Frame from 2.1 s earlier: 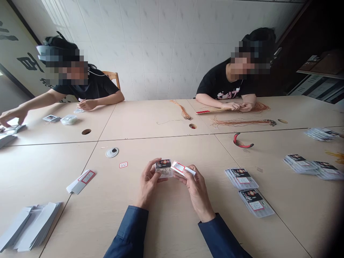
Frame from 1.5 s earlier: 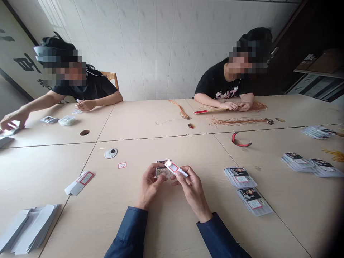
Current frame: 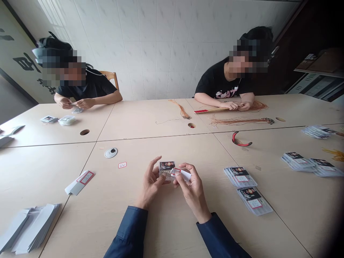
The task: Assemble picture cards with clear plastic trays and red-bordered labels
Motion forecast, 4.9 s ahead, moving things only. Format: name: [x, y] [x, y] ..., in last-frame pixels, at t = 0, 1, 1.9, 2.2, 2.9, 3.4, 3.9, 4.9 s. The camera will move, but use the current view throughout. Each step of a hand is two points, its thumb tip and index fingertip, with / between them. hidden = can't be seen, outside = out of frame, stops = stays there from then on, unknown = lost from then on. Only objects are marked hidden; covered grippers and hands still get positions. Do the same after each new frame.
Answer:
white label backing strip: [182, 174] [182, 177] [178, 180] stops
red-bordered label: [176, 171] [175, 174] [172, 176] stops
left hand: [167, 172]/[162, 157] [162, 170]/[164, 160] [164, 172]/[167, 163] stops
right hand: [177, 172]/[178, 168] [173, 174]/[177, 170] [169, 176]/[171, 175] [170, 178]/[172, 175] [169, 177]/[173, 172] stops

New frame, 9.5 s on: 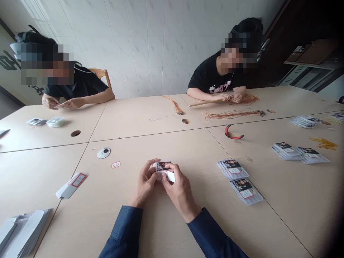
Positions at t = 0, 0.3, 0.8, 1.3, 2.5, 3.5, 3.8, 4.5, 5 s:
clear plastic tray with picture card: [162, 168] [162, 168] [162, 169] [163, 168] [161, 167] [159, 164] [157, 163] [160, 165] [161, 165]
white label backing strip: [169, 176] [169, 175] [169, 176] [169, 175] [165, 174] [157, 174] [161, 170] [171, 165] [177, 165]
red-bordered label: [163, 173] [163, 173] [163, 173] [164, 173] [162, 172] hidden hidden [173, 170] [160, 171]
left hand: [163, 171]/[161, 161] [162, 171]/[160, 161] [162, 171]/[160, 160] [162, 170]/[160, 160] [157, 170]/[157, 158] [158, 167]/[154, 157] [155, 166]/[152, 156] [158, 167]/[153, 157] [161, 168]/[157, 158]
right hand: [165, 173]/[165, 166] [165, 173]/[164, 166] [165, 173]/[165, 166] [164, 174]/[165, 167] [165, 171]/[165, 168] [163, 172]/[165, 175] [169, 169]/[170, 172] [171, 169]/[175, 168] [165, 174]/[166, 175]

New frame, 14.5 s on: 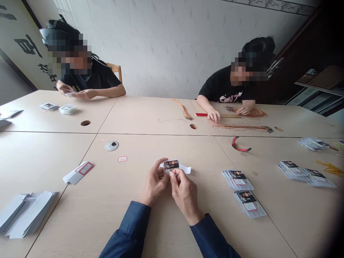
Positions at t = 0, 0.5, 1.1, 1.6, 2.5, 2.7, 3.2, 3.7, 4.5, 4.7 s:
right hand: [172, 173]/[171, 175] [176, 171]/[175, 172] [172, 174]/[171, 175] [179, 170]/[178, 170] [178, 170]/[177, 171] [178, 169]/[179, 171] [175, 170]/[182, 163] [178, 170]/[181, 164] [176, 170]/[177, 168] [176, 169]/[177, 170]

